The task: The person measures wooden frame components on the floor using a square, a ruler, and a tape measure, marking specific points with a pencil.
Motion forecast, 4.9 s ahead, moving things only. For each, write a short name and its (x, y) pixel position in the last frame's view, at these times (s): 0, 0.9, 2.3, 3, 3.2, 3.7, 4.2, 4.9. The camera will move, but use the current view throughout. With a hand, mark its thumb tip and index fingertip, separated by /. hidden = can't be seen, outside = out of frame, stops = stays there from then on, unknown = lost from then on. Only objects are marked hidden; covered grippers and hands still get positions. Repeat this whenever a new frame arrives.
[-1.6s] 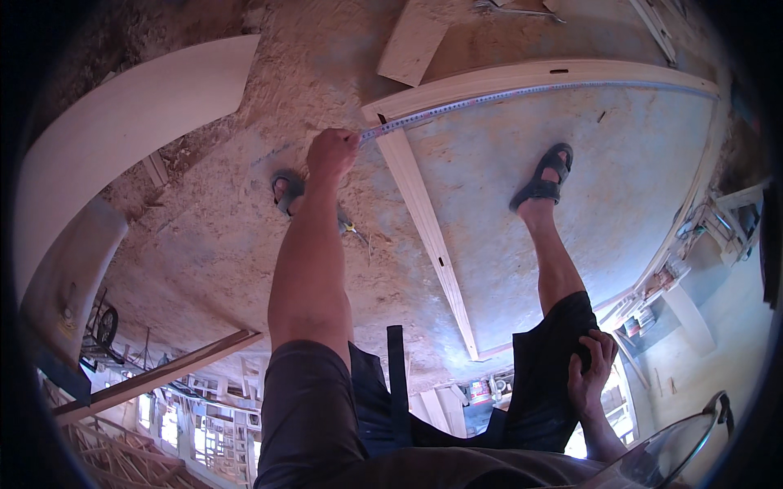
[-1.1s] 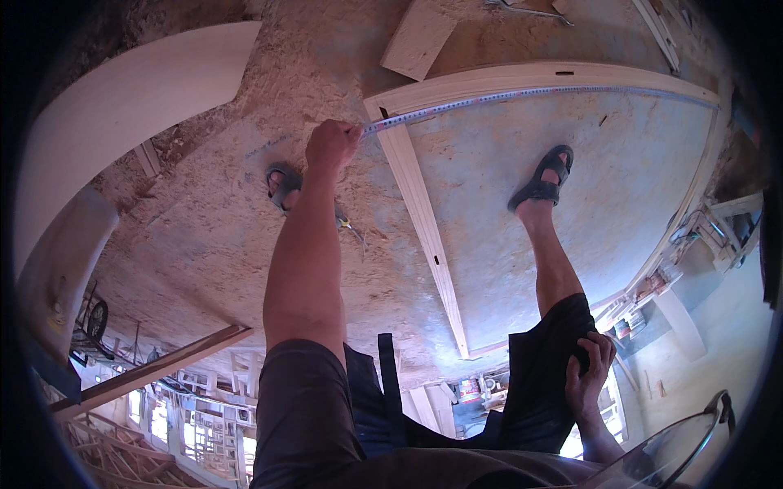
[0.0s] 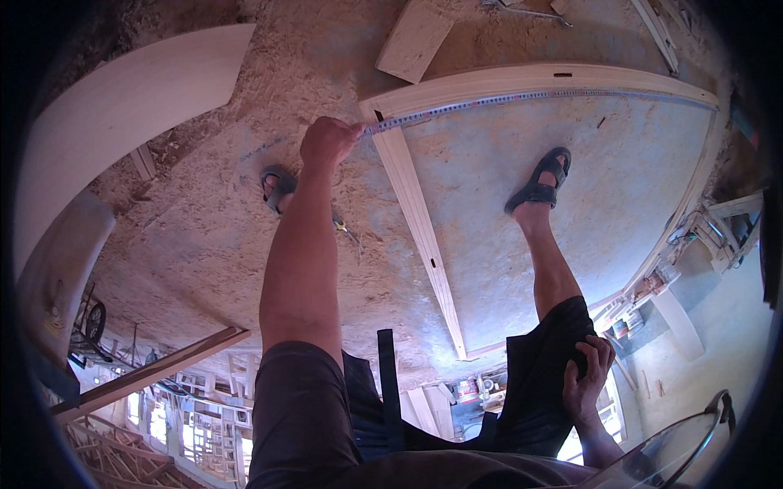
yellow and black tape measure: (345, 132) (344, 132) (480, 236) (514, 262) (583, 293) (719, 240) hidden (756, 208)
left hand: (361, 124)/(345, 141) (361, 127)/(343, 144) (483, 237)/(479, 238) (528, 246)/(520, 257) (600, 268)/(586, 275) (723, 242)/(715, 233) unknown
right hand: (575, 365)/(582, 347) (577, 363)/(584, 346) (555, 359)/(561, 343) (584, 349)/(588, 337) (599, 332)/(598, 318) (602, 324)/(599, 316) (682, 279)/(674, 274) (721, 223)/(718, 218)

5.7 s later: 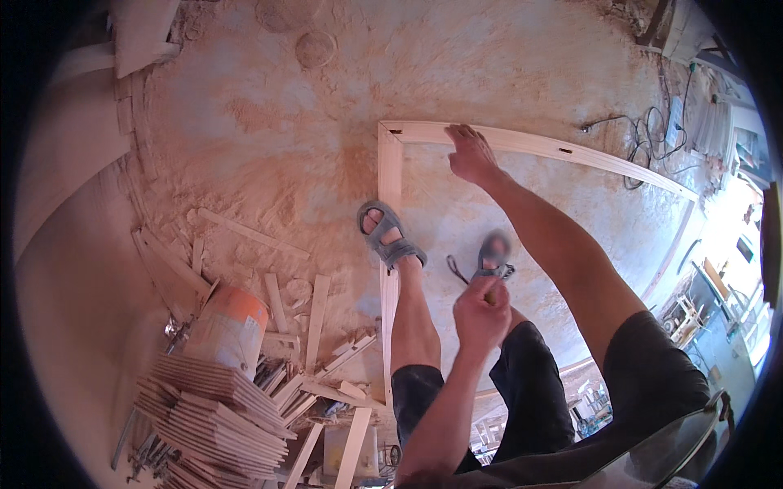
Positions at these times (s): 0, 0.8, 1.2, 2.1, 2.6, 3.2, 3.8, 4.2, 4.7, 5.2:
yellow and black tape measure: (494, 284) (490, 265) (500, 270) (570, 350) (740, 297) (745, 166) (537, 303) (444, 365) (445, 332) (439, 287)
left hand: (502, 288)/(502, 286) (496, 271)/(500, 273) (503, 271)/(512, 278) (558, 329)/(563, 336) (393, 408)/(399, 387) (551, 350)/(551, 344) (501, 405)/(502, 399) (594, 341)/(575, 332) (590, 342)/(573, 339) (593, 336)/(574, 337)
right hand: (456, 155)/(448, 131) (442, 144)/(433, 127) (437, 136)/(433, 116) (565, 357)/(557, 345) (728, 277)/(722, 273) (723, 116)/(719, 110) (523, 311)/(531, 302) (437, 371)/(437, 367) (436, 340)/(435, 334) (428, 296)/(427, 292)

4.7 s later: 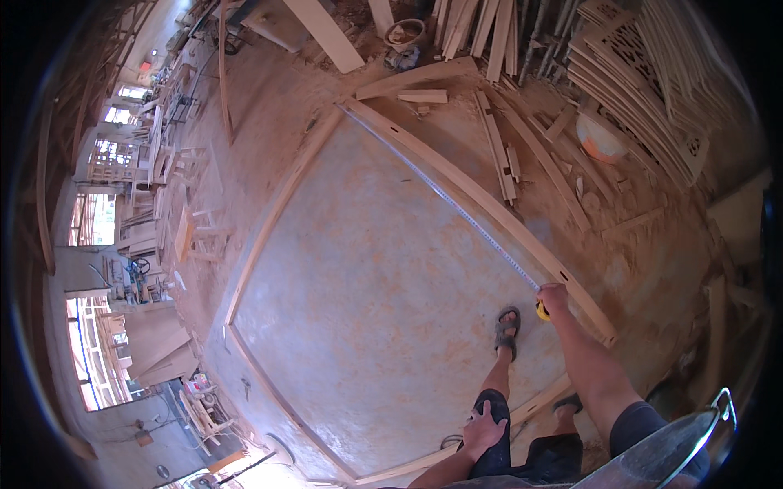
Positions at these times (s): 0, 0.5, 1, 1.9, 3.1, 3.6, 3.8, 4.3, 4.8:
yellow and black tape measure: (543, 307) (554, 313) (561, 297) (611, 346) (608, 359) (586, 365) (567, 371) (411, 306) (349, 402)
left hand: (506, 420)/(484, 401) (507, 421)/(487, 402) (504, 422)/(485, 401) (510, 425)/(493, 402) (514, 423)/(501, 400) (511, 416)/(488, 403) (495, 420)/(478, 414) (429, 426)/(428, 421) (320, 402)/(329, 398)
right hand: (537, 294)/(538, 293) (550, 299)/(551, 300) (557, 293)/(559, 296) (611, 343)/(609, 345) (605, 356)/(604, 358) (580, 357)/(576, 358) (555, 358)/(551, 361) (398, 298)/(397, 304) (349, 386)/(353, 387)

